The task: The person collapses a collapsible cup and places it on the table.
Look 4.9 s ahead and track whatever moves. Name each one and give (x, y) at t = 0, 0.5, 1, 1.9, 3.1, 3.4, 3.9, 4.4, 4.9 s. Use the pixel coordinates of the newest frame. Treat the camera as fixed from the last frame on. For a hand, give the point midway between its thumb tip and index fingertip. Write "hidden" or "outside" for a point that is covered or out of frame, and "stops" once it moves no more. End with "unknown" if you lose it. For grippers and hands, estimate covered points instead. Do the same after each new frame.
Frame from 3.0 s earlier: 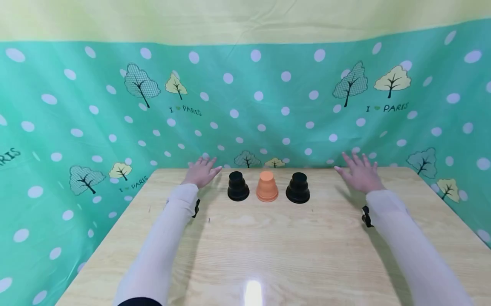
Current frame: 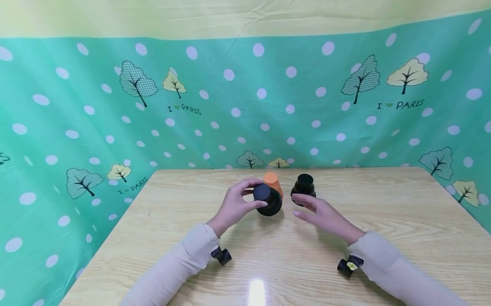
black collapsible cup: (267, 200) (279, 205) (283, 207) (288, 202) (286, 208) (285, 208) (283, 207) (284, 205) (285, 201)
left hand: (263, 193) (275, 202) (279, 204) (276, 197) (278, 196) (278, 195) (276, 195) (277, 194) (275, 188)
right hand: (292, 204) (290, 198) (291, 198) (297, 192) (290, 193) (286, 193) (284, 192) (284, 192) (286, 188)

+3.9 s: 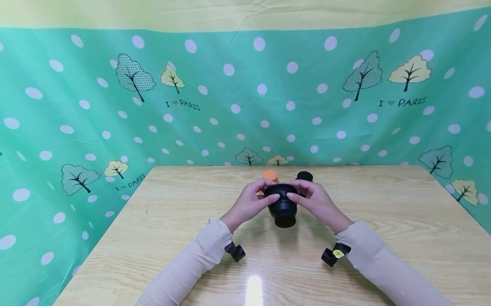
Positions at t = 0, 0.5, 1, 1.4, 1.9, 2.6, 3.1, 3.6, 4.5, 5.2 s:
black collapsible cup: (282, 205) (283, 203) (285, 199) (289, 192) (290, 190) (284, 191) (282, 200) (280, 204) (285, 195) (284, 196)
left hand: (276, 193) (277, 193) (275, 186) (274, 183) (276, 183) (273, 179) (276, 184) (277, 187) (275, 180) (275, 183)
right hand: (284, 190) (285, 190) (286, 186) (293, 180) (295, 179) (291, 184) (285, 187) (279, 193) (287, 186) (287, 186)

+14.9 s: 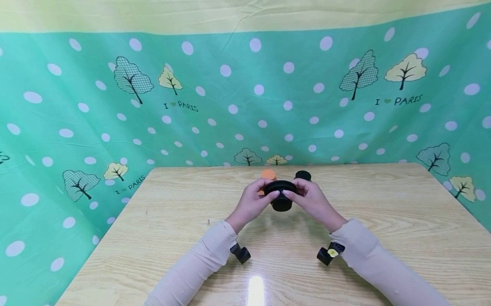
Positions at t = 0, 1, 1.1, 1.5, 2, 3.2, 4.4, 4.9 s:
left hand: (275, 190) (276, 186) (276, 185) (274, 178) (274, 179) (278, 190) (273, 181) (273, 182)
right hand: (283, 192) (283, 188) (283, 188) (287, 182) (286, 183) (276, 198) (283, 188) (282, 189)

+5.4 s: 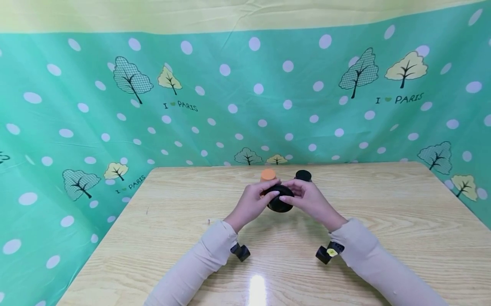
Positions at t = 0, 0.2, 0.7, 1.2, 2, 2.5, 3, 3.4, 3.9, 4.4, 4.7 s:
black collapsible cup: (279, 198) (279, 198) (283, 189) (282, 188) (282, 195) (285, 188) (284, 189) (282, 193) (284, 192) (282, 195) (282, 196)
right hand: (277, 193) (278, 193) (287, 184) (287, 183) (279, 191) (286, 183) (285, 184) (283, 188) (283, 188) (282, 190) (282, 192)

